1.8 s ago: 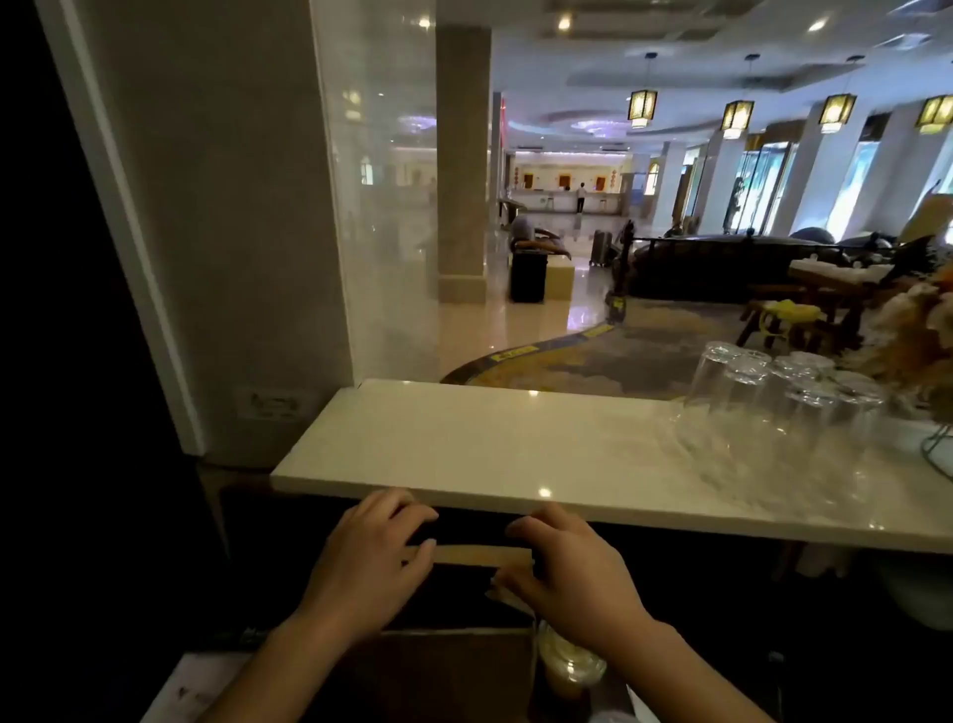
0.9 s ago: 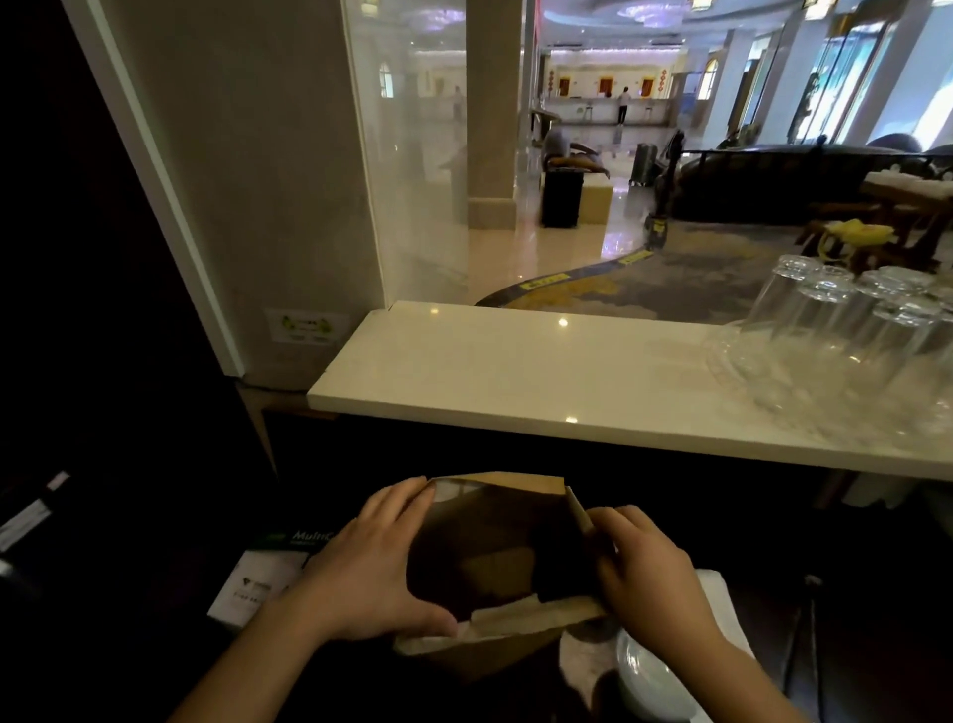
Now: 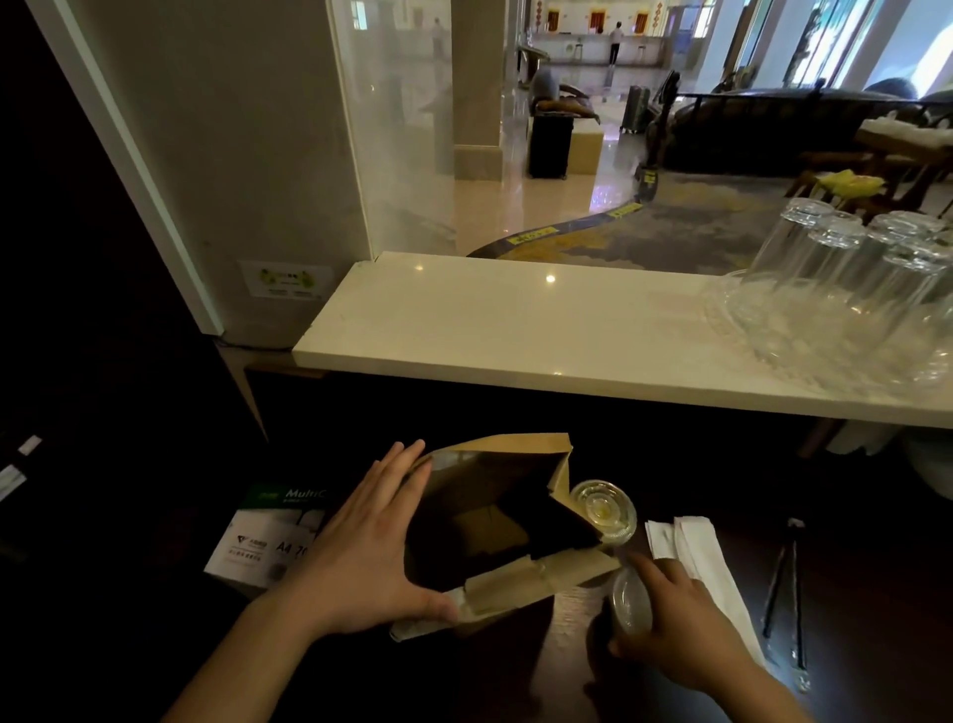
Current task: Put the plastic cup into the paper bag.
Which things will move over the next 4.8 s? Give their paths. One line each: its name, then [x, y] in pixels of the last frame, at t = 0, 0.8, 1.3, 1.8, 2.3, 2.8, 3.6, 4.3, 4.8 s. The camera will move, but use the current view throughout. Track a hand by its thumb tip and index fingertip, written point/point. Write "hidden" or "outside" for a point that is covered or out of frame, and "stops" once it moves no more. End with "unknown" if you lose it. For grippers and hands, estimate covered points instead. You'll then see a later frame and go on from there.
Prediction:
brown paper bag: [499, 534] [456, 547] [463, 534] [463, 533] [476, 536] [473, 536] [493, 544] [489, 536] [476, 535]
clear lidded plastic cup: [631, 604] [517, 508] [442, 524] [422, 559] [433, 564] [455, 556] stops
plastic cup of orange juice: [602, 513] [602, 513] [602, 513] [602, 513] [602, 513] [602, 513] [583, 510] [581, 419] [470, 510]
left hand: [465, 613]/[430, 448] [465, 617]/[437, 452] [443, 608]/[424, 459] [438, 613]/[410, 446] [448, 611]/[416, 443] [462, 608]/[415, 447] [474, 620]/[422, 453] [475, 606]/[427, 444] [475, 600]/[430, 442]
right hand: [604, 643]/[631, 544] [512, 562]/[499, 428] [449, 577]/[431, 476] [419, 576]/[422, 535] [424, 592]/[422, 525] [435, 554]/[437, 482] [572, 544]/[575, 469] [565, 473]/[568, 350] [462, 549]/[447, 457]

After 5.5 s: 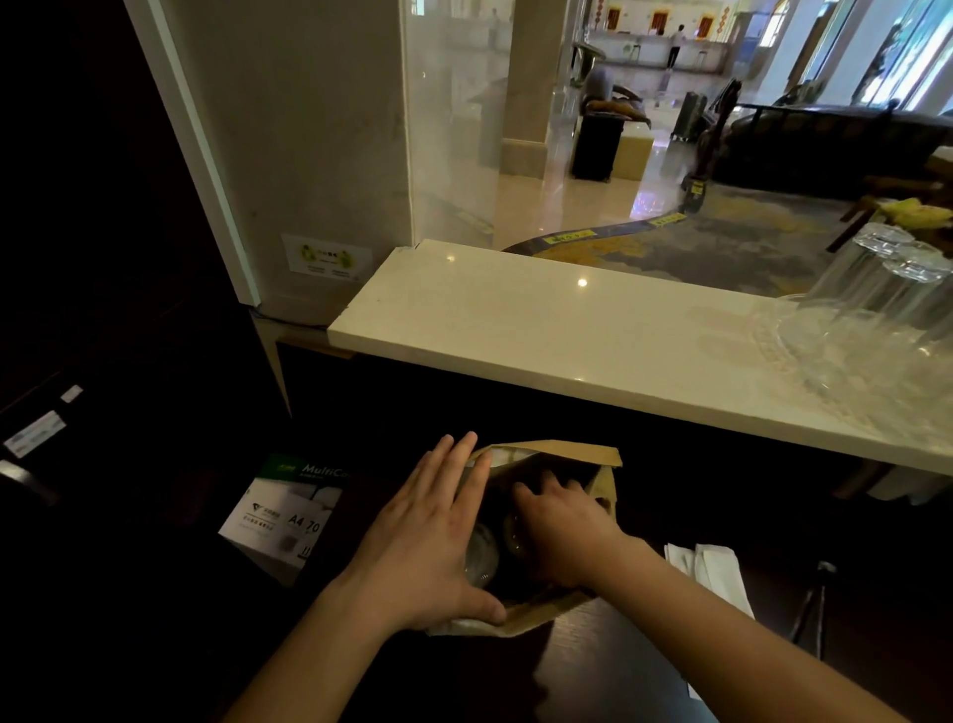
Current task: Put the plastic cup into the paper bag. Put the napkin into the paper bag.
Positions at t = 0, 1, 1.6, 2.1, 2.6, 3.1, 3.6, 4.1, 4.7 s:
brown paper bag: [524, 537] [534, 546] [517, 548] [530, 554] [530, 558] [529, 554] [523, 550] [515, 553] [506, 553]
plastic cup of orange juice: [518, 534] [517, 545] [536, 544] [536, 544] [536, 544] [536, 544] [536, 544] hidden hidden
white paper napkins: [713, 584] [713, 584] [713, 584] [713, 584] [734, 640] [734, 568] [716, 453] [538, 557] [463, 581]
left hand: [512, 607]/[487, 440] [514, 613]/[487, 443] [503, 623]/[478, 448] [500, 631]/[477, 451] [494, 636]/[477, 456] [494, 632]/[480, 455] [488, 622]/[479, 451] [472, 619]/[478, 465] [469, 610]/[479, 470]
right hand: [521, 559]/[510, 482] [507, 579]/[511, 500] [545, 530]/[539, 493] [687, 572]/[692, 548] [727, 618]/[739, 617] [710, 553]/[726, 550] [683, 429]/[697, 406] [531, 529]/[525, 506] [482, 545]/[465, 525]

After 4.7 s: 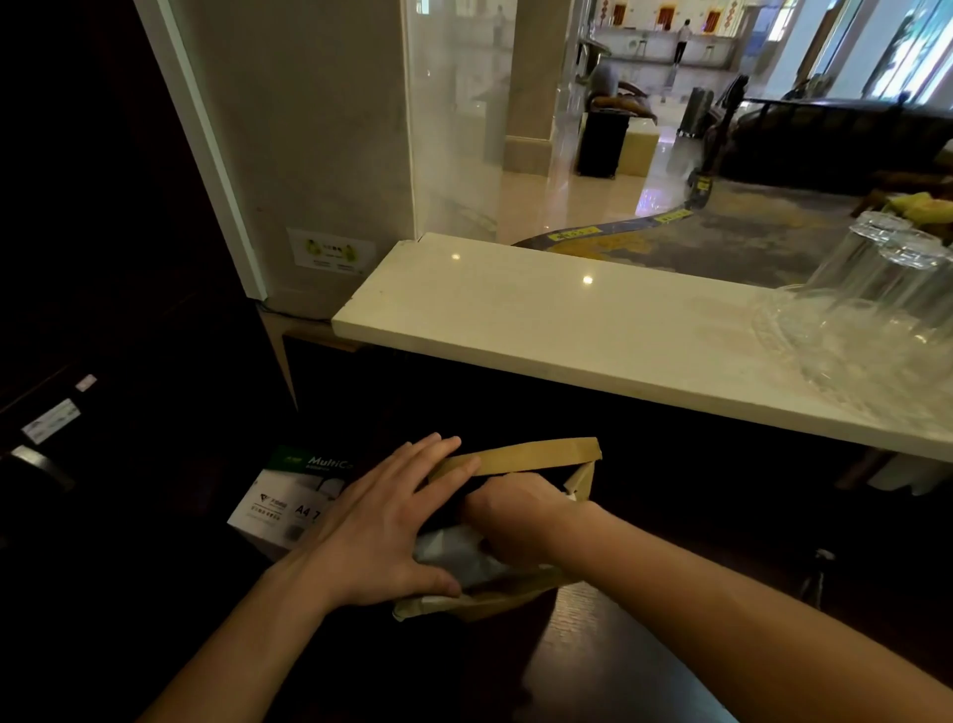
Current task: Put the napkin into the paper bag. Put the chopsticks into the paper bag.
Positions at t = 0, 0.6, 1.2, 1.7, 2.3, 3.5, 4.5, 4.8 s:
brown paper bag: [503, 531] [501, 530] [508, 528] [504, 526] [525, 526] [523, 522] [503, 525] [501, 521]
white paper napkins: [462, 556] [460, 547] [475, 540] [486, 540] [510, 533] stops
pair of wrapped black chopsticks: [816, 578] [816, 578] [816, 578] [816, 578] [811, 642] [741, 517] [469, 524] [464, 525]
left hand: [468, 585]/[478, 451] [474, 576]/[478, 451] [483, 571]/[482, 447] [492, 577]/[480, 437] [499, 581]/[478, 428] [499, 579]/[479, 428] [475, 580]/[469, 438] [476, 574]/[469, 435]
right hand: [481, 526]/[465, 507] [485, 536]/[472, 498] [520, 529]/[513, 515] [517, 526]/[512, 500] [780, 589]/[793, 579] [728, 528]/[732, 538] [519, 518]/[514, 517] [511, 520]/[502, 511]

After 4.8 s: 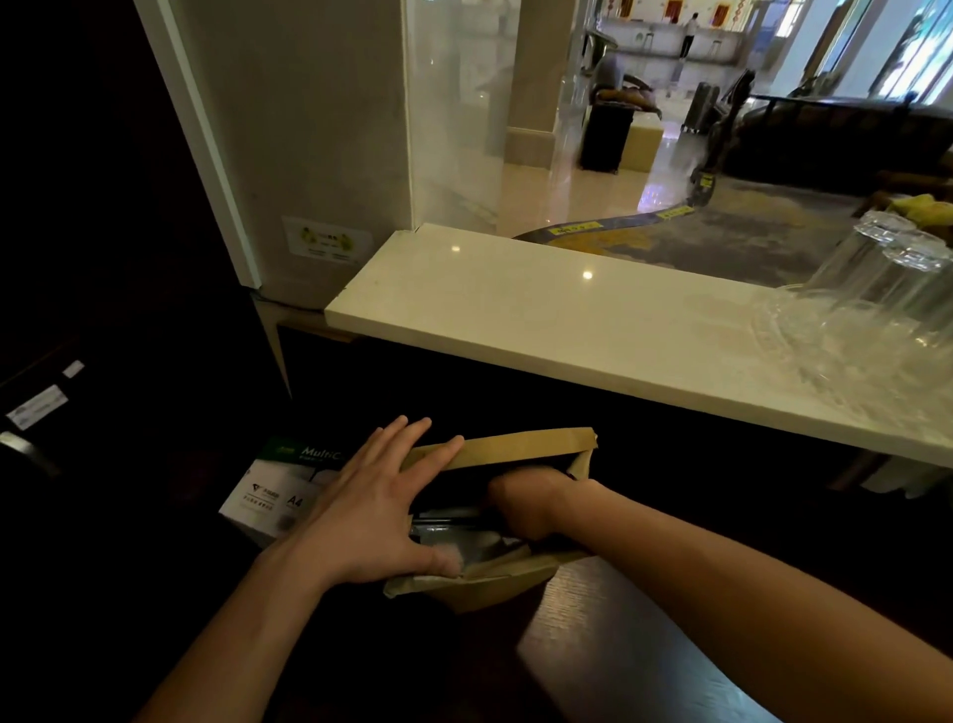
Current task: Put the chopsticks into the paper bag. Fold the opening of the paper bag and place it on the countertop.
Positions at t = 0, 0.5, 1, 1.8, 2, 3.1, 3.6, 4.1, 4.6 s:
pair of wrapped black chopsticks: [454, 520] [455, 508] [467, 508] [469, 499] hidden hidden hidden hidden hidden
left hand: [465, 571]/[460, 430] [465, 546]/[456, 428] [455, 523]/[416, 419] [402, 534]/[408, 509] [417, 521]/[379, 469] [427, 480]/[413, 445] [426, 477]/[412, 438] [424, 472]/[409, 431] [432, 471]/[417, 424]
right hand: [502, 517]/[493, 507] [489, 512]/[474, 493] [512, 504]/[495, 478] [592, 506]/[585, 494] [586, 487]/[579, 492] [581, 454]/[562, 410] [555, 438]/[549, 408] [566, 438]/[559, 426] [545, 405]/[540, 406]

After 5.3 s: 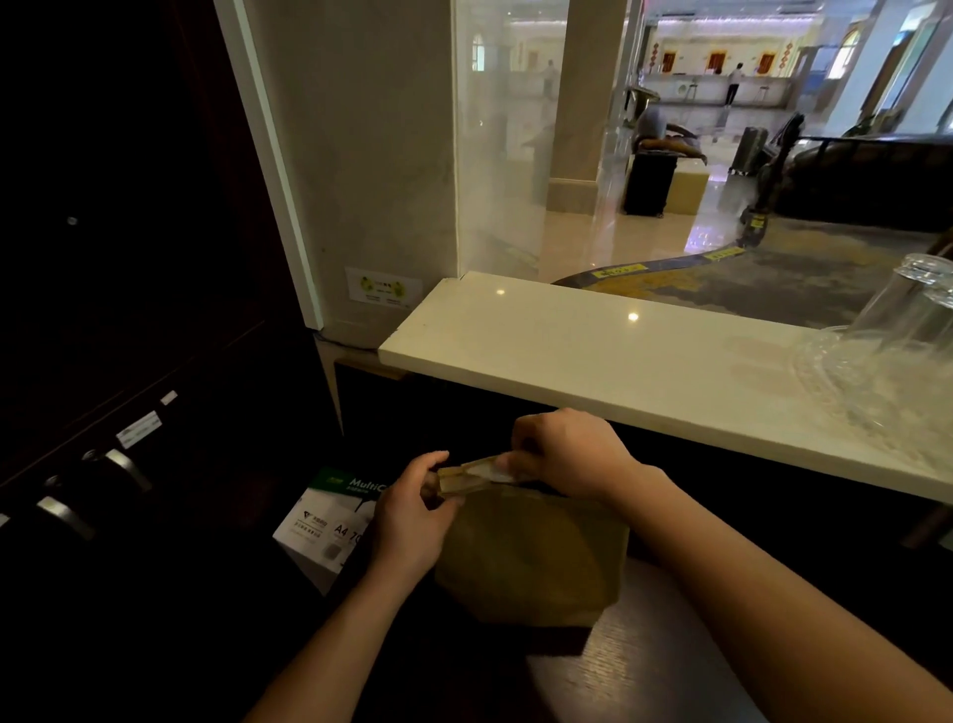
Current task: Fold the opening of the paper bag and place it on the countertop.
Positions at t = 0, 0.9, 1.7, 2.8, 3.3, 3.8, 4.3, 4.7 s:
left hand: [463, 496]/[451, 453] [474, 486]/[472, 458] [516, 476]/[519, 476] [497, 482]/[494, 481] [495, 497]/[503, 494] [481, 487]/[504, 480] [486, 483]/[498, 477] [477, 477]/[495, 468]
right hand: [499, 455]/[525, 452] [617, 503]/[611, 497] [584, 497]/[581, 478] [508, 483]/[516, 479] [518, 490]/[521, 493] [643, 517]/[609, 499] [587, 493]/[578, 491] [571, 487]/[568, 489]

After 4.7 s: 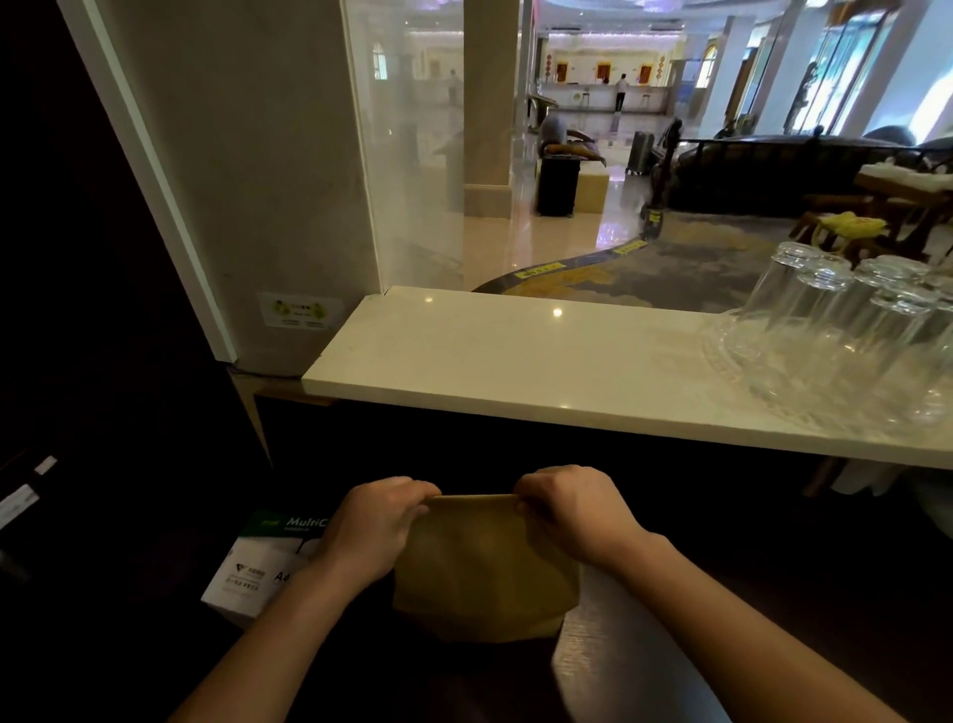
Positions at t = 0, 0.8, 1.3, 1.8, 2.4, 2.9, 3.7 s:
brown paper bag: [485, 566] [564, 511] [616, 387] [623, 307] [613, 300] [605, 303] [605, 297]
left hand: [423, 502]/[441, 490] [471, 375]/[470, 353] [494, 376]/[480, 348] [498, 368]/[481, 345] stops
right hand: [519, 498]/[517, 500] [622, 442]/[592, 424] [705, 304]/[666, 282] [708, 218]/[678, 202] [667, 220]/[654, 215] [654, 224]/[646, 218] [631, 216]/[621, 190]

